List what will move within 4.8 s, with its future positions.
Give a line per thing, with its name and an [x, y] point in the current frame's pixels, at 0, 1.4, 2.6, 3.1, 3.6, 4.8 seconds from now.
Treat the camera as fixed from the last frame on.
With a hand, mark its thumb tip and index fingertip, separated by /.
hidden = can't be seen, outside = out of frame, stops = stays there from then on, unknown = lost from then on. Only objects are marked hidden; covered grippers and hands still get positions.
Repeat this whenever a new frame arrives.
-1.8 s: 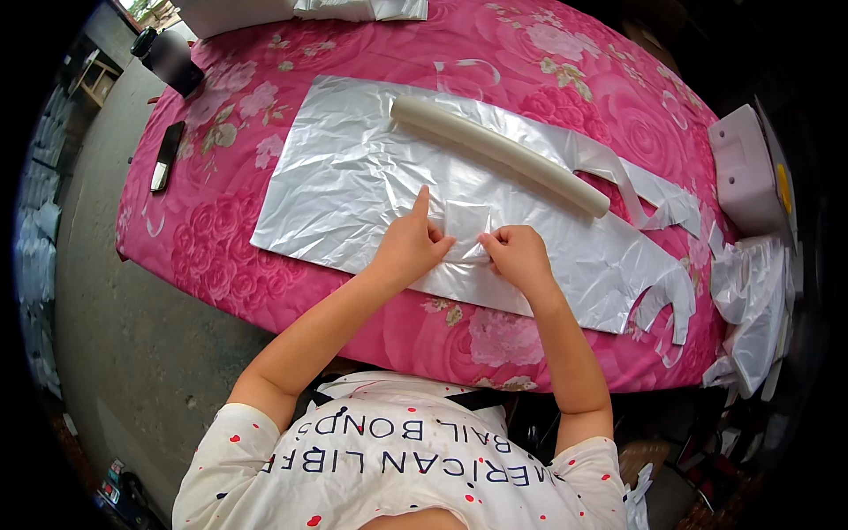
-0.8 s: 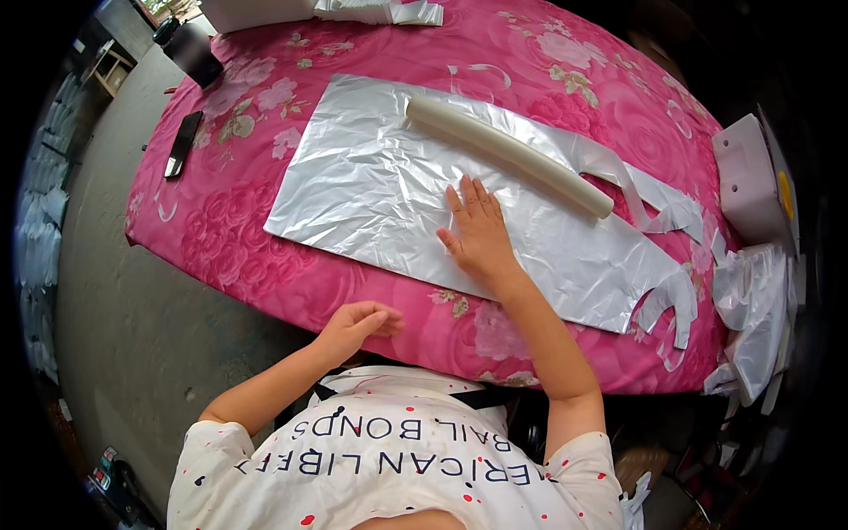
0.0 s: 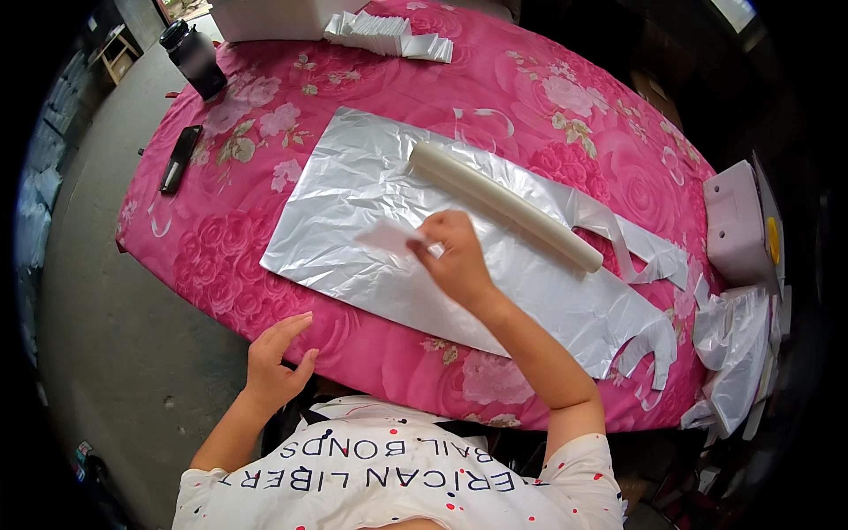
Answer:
cream plastic rolling tube: [507, 205] [507, 205] [542, 303] [542, 302] [550, 304] [539, 307]
thin white plastic apron: [392, 238] [494, 122] stops
thin white plastic apron: [444, 245] [463, 241] [489, 251] [490, 251] [542, 275] [518, 258]
left hand: [315, 353]/[313, 323] [379, 360]/[386, 327] [532, 361]/[550, 298] [528, 355]/[550, 296] [563, 336]/[557, 323] [513, 329]/[525, 287]
right hand: [414, 246]/[419, 238] [654, 240]/[664, 234] [678, 362]/[694, 357] [655, 346]/[662, 341] [549, 351]/[559, 344] [534, 303]/[544, 321]

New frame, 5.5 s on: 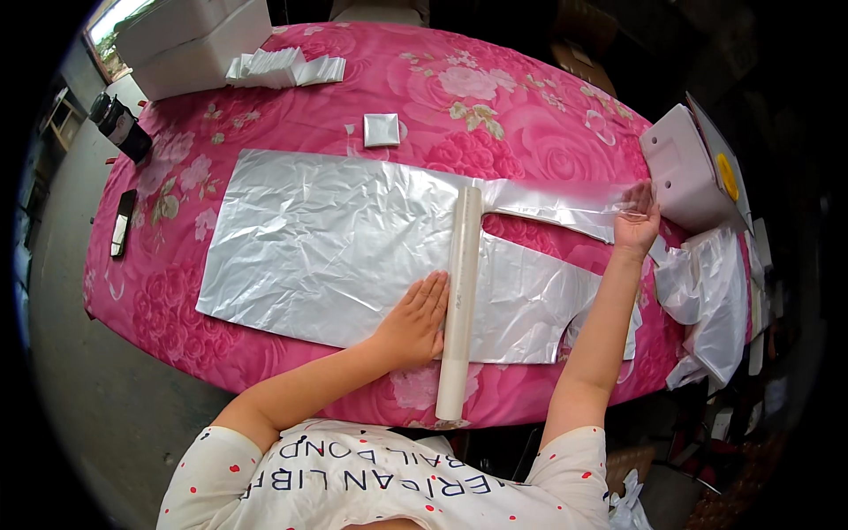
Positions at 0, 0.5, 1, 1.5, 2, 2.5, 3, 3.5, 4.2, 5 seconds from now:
cream plastic rolling tube: [461, 302] [461, 302] [461, 302] [295, 272] [234, 262] [233, 273] [302, 277] [326, 294] [323, 341] [344, 327]
thin white plastic apron: [417, 252] [386, 246] [377, 247] [294, 258] [233, 236] [222, 226] [305, 243] [336, 260] [334, 311] [387, 275]
right hand: [652, 201]/[644, 181] [259, 257]/[264, 222] [466, 319]/[465, 284] [261, 397]/[243, 379] [217, 277]/[208, 247] [212, 227]/[222, 222] [281, 266]/[285, 252] [317, 260]/[324, 251] [371, 226]/[378, 233] [419, 192]/[420, 198]

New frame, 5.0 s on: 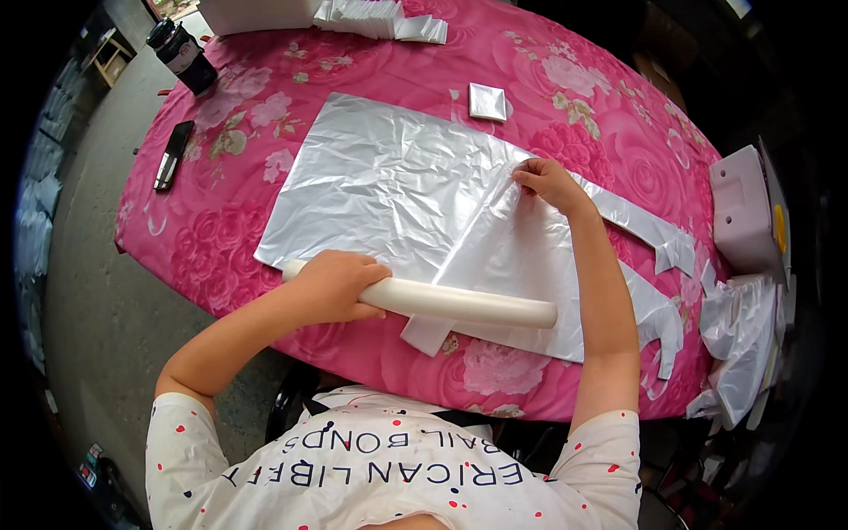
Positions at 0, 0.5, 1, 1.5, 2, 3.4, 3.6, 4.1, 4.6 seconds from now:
cream plastic rolling tube: [421, 299] [460, 274] [527, 255] [480, 253] [497, 190] stops
thin white plastic apron: [466, 252] [476, 240] [466, 255] [463, 277] [454, 288] [471, 255] [472, 255] [472, 265] [467, 279]
left hand: [380, 317]/[384, 283] [433, 369]/[465, 315] [438, 374]/[470, 321] [437, 398]/[467, 345] [405, 378]/[422, 369] [458, 313]/[465, 263] [456, 314]/[465, 264] [442, 285]/[466, 263] [438, 302]/[448, 276]
right hand: [514, 174]/[513, 180] [533, 153]/[525, 152] [539, 274]/[540, 240] [499, 268]/[487, 238] [470, 313]/[453, 296] [480, 272]/[480, 287] [481, 276]/[486, 273] [492, 274]/[483, 255] [484, 292]/[482, 291]

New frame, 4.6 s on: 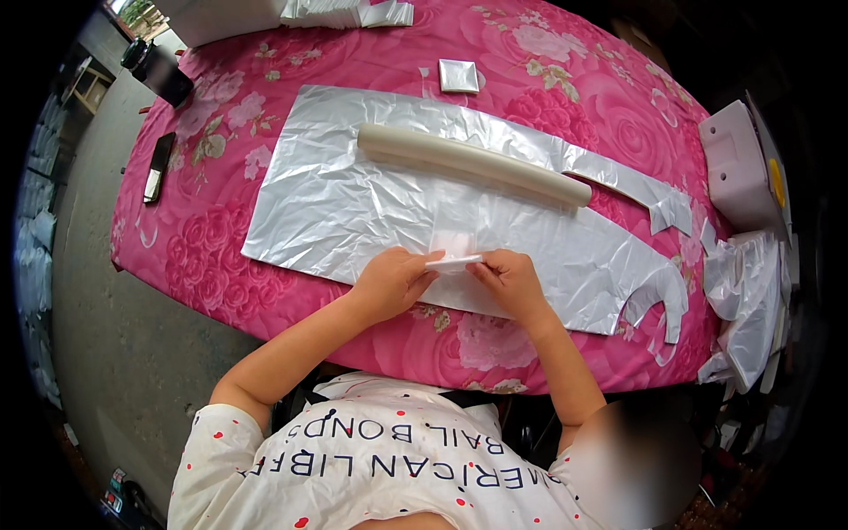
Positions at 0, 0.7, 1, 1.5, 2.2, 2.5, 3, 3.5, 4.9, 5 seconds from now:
cream plastic rolling tube: [476, 160] [476, 160] [476, 160] [476, 160] [476, 160] [476, 160] [476, 160] [472, 232] [533, 253] [530, 252]
thin white plastic apron: [453, 252] [465, 237] [460, 247] [447, 244] [338, 330] [458, 75] [467, 76] stops
thin white plastic apron: [424, 201] [424, 201] [424, 201] [424, 201] [424, 201] [424, 201] [424, 201] [424, 201] [502, 219] [507, 220]
left hand: [427, 279]/[435, 252] [473, 267]/[461, 204] [478, 281]/[457, 206] [364, 332]/[380, 335] [325, 350]/[320, 327] [339, 338]/[330, 299] [346, 334]/[340, 300] [472, 278]/[471, 215] [543, 305]/[558, 255] [554, 296]/[555, 256]
right hand: [473, 265]/[472, 264] [472, 237]/[476, 255] [471, 258]/[486, 250] [405, 246]/[418, 202] [353, 322]/[352, 311] [465, 79]/[466, 86] [484, 129]/[491, 121] [510, 283]/[524, 253] [635, 283]/[642, 287] [582, 288]/[593, 289]

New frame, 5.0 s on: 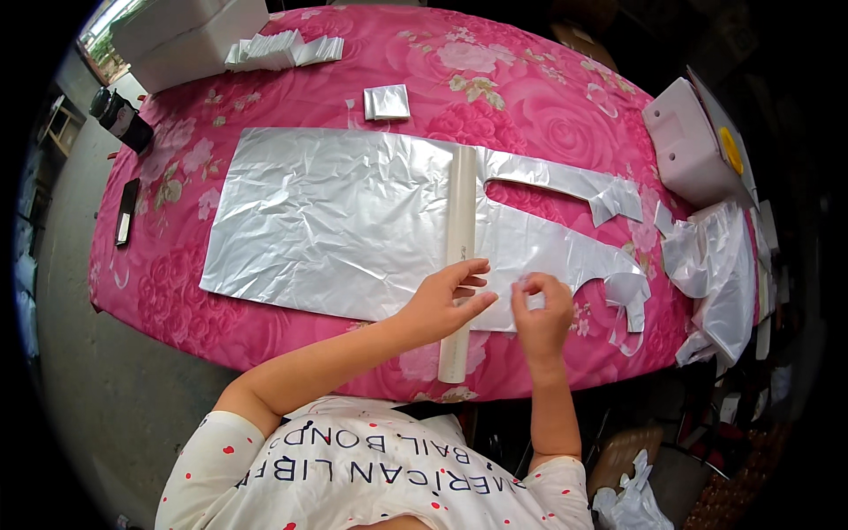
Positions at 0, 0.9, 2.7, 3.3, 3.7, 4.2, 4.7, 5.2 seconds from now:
cream plastic rolling tube: [460, 261] [467, 264] [475, 262] [465, 265] [354, 242] [273, 240] stops
thin white plastic apron: [417, 232] [402, 223] [395, 215] [380, 217] [350, 217] [268, 209] stops
left hand: [488, 302]/[487, 263] [419, 275]/[432, 240] [451, 294]/[457, 252] [444, 290]/[442, 236] [229, 226]/[225, 198] [206, 255]/[202, 251] [228, 256]/[227, 239] [240, 306]/[244, 298]
right hand: [521, 291]/[532, 289] [446, 367]/[470, 364] [246, 219]/[250, 188] [474, 288]/[471, 246] [277, 376]/[258, 341] [264, 273]/[249, 242] [274, 282]/[259, 241] [276, 285]/[259, 244]

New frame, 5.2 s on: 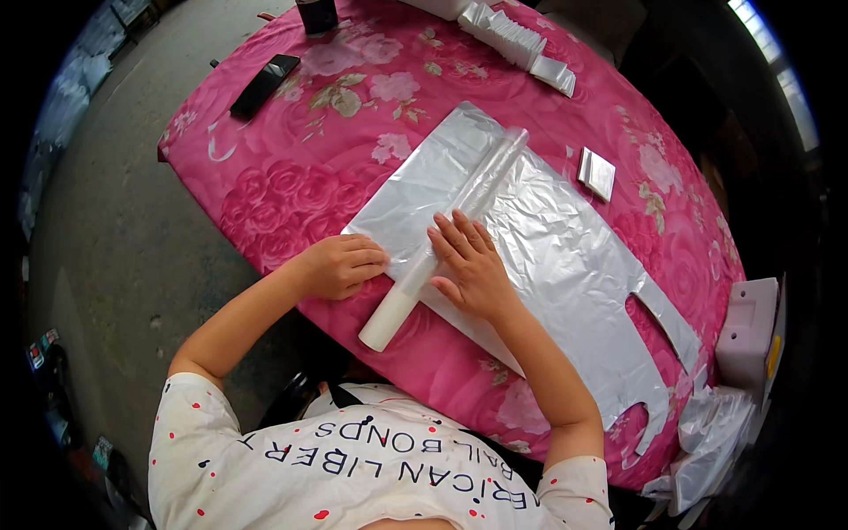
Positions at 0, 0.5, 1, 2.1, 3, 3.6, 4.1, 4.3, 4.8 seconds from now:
cream plastic rolling tube: [444, 236] [404, 194] [517, 229] [441, 324] [415, 344] [520, 308] [515, 310] [519, 317] [540, 334]
thin white plastic apron: [464, 209] [418, 173] [550, 196] [483, 306] [549, 295] [529, 290] [539, 289] [537, 293] [527, 296]
left hand: [369, 275]/[381, 271] [365, 297]/[346, 256] [462, 356]/[456, 318] [403, 379]/[399, 369] [311, 400]/[323, 390] [496, 308]/[521, 285] [475, 402]/[511, 353] [478, 406]/[513, 355] [475, 416]/[507, 365]
right hand: [429, 281]/[432, 230] [388, 196]/[437, 164] [503, 227]/[505, 206] [573, 244]/[567, 243] [624, 269]/[624, 269] [598, 247]/[596, 246] [582, 276]/[598, 247] [529, 340]/[542, 312] [551, 359]/[560, 332]

